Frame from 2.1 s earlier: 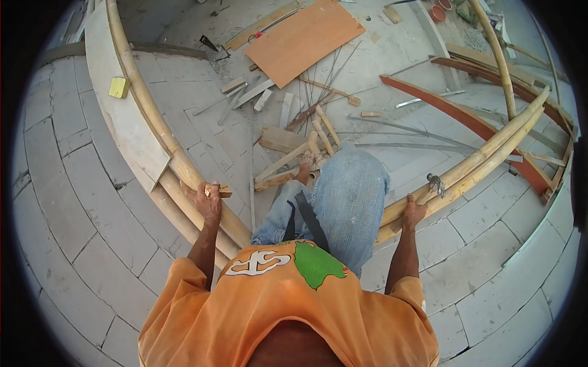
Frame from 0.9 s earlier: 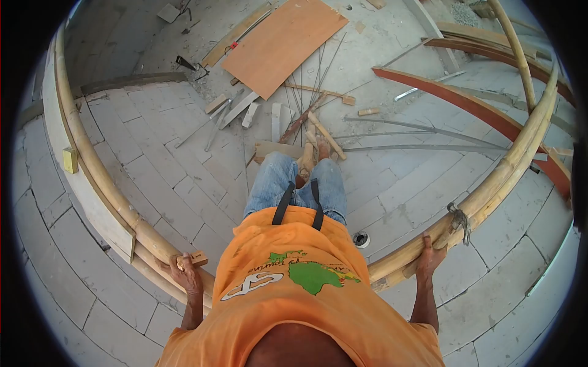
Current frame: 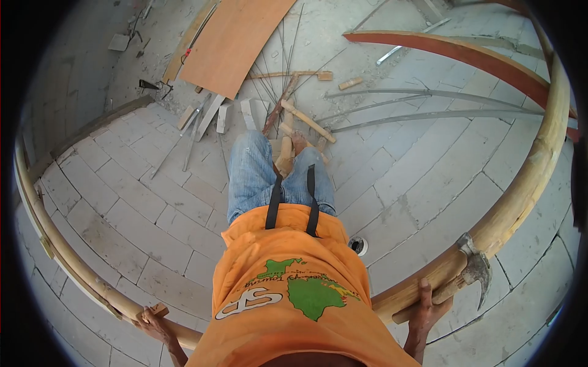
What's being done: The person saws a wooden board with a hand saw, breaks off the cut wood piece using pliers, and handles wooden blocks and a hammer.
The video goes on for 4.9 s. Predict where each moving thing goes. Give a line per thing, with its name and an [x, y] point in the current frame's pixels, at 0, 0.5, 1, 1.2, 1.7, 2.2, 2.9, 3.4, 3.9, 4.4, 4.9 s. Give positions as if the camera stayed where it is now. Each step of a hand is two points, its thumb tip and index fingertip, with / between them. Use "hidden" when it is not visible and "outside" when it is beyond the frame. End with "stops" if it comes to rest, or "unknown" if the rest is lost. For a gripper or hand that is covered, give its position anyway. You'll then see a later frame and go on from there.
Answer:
claw hammer with wooden handle: [459, 281] [456, 280] [456, 276] [454, 271] [440, 270] [412, 248] [277, 39] [326, 59] [353, 37] [364, 3] outside
small wooden block with nails: [156, 312] [118, 285] [115, 279] [116, 277] hidden hidden hidden hidden [272, 52] outside outside
left hand: [146, 308]/[146, 307] [106, 288]/[112, 298] [103, 282]/[113, 293] [109, 281]/[114, 288] [132, 265]/[135, 270] [144, 255]/[145, 260] [152, 249]/[152, 255] [154, 215]/[147, 221] [264, 50]/[264, 52] outside outside
right hand: [427, 280]/[442, 270] [429, 285]/[448, 268] [432, 282]/[457, 274] [427, 282]/[458, 276] [416, 284]/[445, 281] [402, 267]/[442, 257] [293, 47]/[299, 38] [325, 66]/[331, 65] [349, 42]/[352, 43] [358, 4]/[360, 6] outside

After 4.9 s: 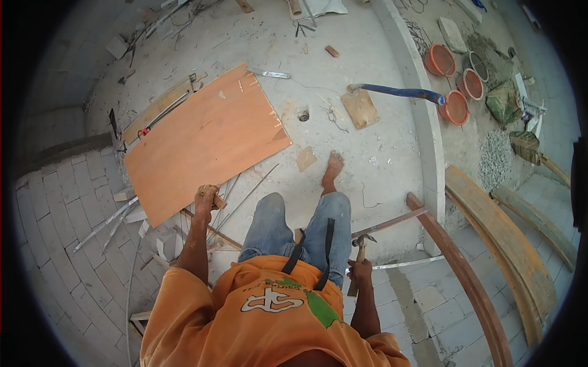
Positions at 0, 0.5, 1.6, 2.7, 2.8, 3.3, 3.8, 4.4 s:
claw hammer with wooden handle: [360, 257] [413, 182] [380, 96] [375, 88] stops
hoe with blue handle: [390, 91] [390, 91] [390, 91] [378, 96] [379, 98] [384, 106] [389, 117] [390, 115]
small wooden block with nails: [217, 201] [257, 148] [285, 88] stops
left hand: [219, 183]/[214, 186] [263, 140]/[253, 135] [283, 87]/[280, 84] [333, 48]/[327, 45] [329, 47]/[330, 44] [330, 62]/[328, 55] [330, 64]/[332, 57] [335, 63]/[329, 52]
right hand: [350, 261]/[354, 264] [406, 188]/[411, 190] [384, 105]/[386, 100] [383, 97]/[382, 90] [384, 101]/[383, 92] [387, 112]/[387, 104] [387, 122]/[389, 117] [388, 123]/[389, 120]

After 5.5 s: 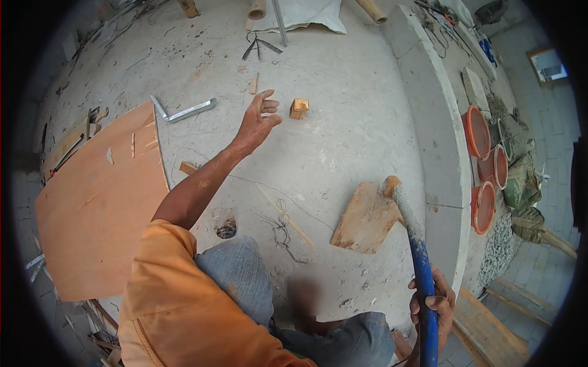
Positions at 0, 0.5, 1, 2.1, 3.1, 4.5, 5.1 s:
hoe with blue handle: [420, 257] [453, 212] [392, 227] [342, 258] [327, 216] [355, 223] [321, 225]
reddish-brown wooden block: [299, 108] [299, 108] [299, 108] [299, 108] [299, 108] [293, 70] [279, 137]
left hand: [278, 119]/[272, 93] outside/[392, 311] [382, 342]/[354, 297] [325, 342]/[320, 337] [306, 319]/[300, 313] [301, 319]/[295, 314] [298, 327]/[292, 322]
right hand: [430, 298]/[424, 268] [471, 224]/[454, 194] [396, 170]/[399, 144] [319, 260]/[335, 253] [303, 227]/[314, 220] [307, 262]/[321, 245] [295, 252]/[304, 244]

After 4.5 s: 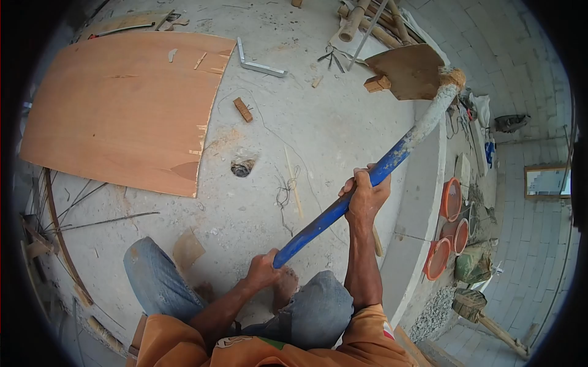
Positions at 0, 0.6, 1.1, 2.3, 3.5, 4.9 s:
hoe with blue handle: [386, 165] [350, 174] [337, 179] [340, 164] [355, 189] [377, 220]
reddish-brown wooden block: [377, 83] [346, 113] [375, 239] [351, 314] [458, 312] [386, 330]
left hand: [283, 265]/[279, 259] [270, 278]/[266, 272] [267, 286]/[265, 279] [269, 263]/[255, 246] [284, 295]/[275, 265] [300, 232]/[321, 214]
right hand: [359, 170]/[367, 166] [326, 185]/[333, 182] [313, 188]/[322, 187] [350, 315]/[349, 314] [437, 295]/[436, 277] [344, 294]/[353, 257]

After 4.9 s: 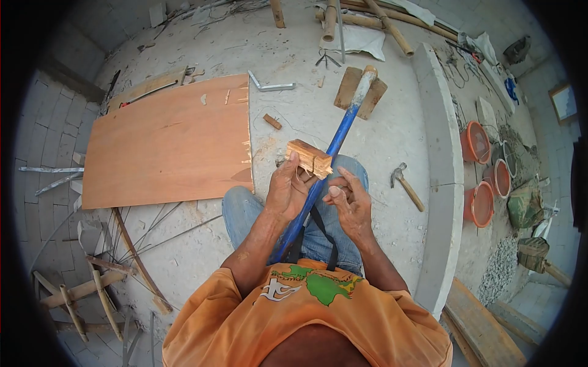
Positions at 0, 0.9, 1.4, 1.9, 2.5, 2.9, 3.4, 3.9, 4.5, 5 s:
hoe with blue handle: [338, 138] [338, 138] [338, 138] [338, 138] [338, 138] [338, 138] [338, 138] [338, 141] [409, 132] [441, 152]
reddish-brown wooden block: [309, 159] [310, 166] [303, 167] [307, 168] [315, 172] [309, 169] [295, 160] [292, 159] [278, 160] [295, 144]
left hand: [293, 153]/[308, 148] [296, 169]/[302, 155] [298, 174]/[315, 169] [301, 173]/[319, 172] [323, 193]/[305, 166] [309, 182]/[298, 163] [287, 170]/[280, 150] [275, 168]/[271, 149] [261, 155]/[264, 146] [291, 151]/[289, 138]
right hand: [331, 188]/[338, 170] [315, 180]/[324, 155] [308, 178]/[313, 162] [322, 168]/[323, 150] [324, 161]/[329, 155] [322, 163]/[312, 166] [343, 143]/[357, 138] [337, 117]/[341, 119] [417, 108]/[420, 110] [435, 155]/[438, 154]

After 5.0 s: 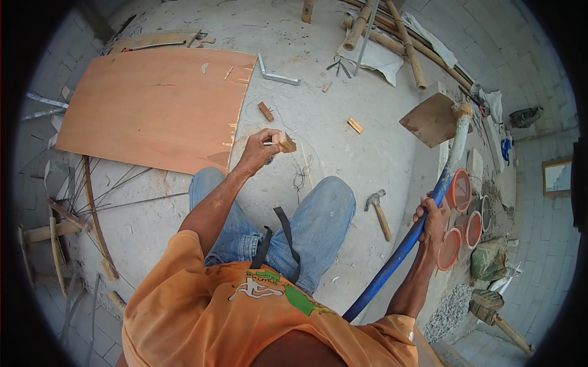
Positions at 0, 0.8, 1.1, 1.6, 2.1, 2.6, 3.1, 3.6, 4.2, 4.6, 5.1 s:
hoe with blue handle: [436, 197] [379, 197] [377, 199] [374, 202] [370, 208] [366, 222] [360, 232] stops
reddish-brown wooden block: [285, 142] [324, 128] [321, 129] [319, 134] [317, 146] stops
thin split piece of wood: [355, 126] [355, 126] [355, 126] [355, 126] [355, 126] [355, 126] [355, 126] [355, 122] [382, 137] [348, 178] [484, 264]
left hand: [279, 149]/[281, 134] [324, 130]/[327, 123] [323, 132]/[325, 121] [320, 134]/[322, 121] [290, 147]/[298, 137] [285, 155]/[286, 143] [299, 137]/[298, 128] [297, 135]/[296, 128] [303, 132]/[299, 124] [358, 189]/[356, 179] [525, 252]/[499, 256]
right hand: [425, 196]/[428, 195] [362, 215]/[364, 220] [359, 216]/[361, 220] [357, 217]/[359, 221] [353, 224]/[355, 227] [352, 227]/[357, 231] [394, 118]/[396, 117] [354, 124]/[358, 120] [394, 129]/[394, 117] [367, 198]/[373, 198] [490, 297]/[493, 284]

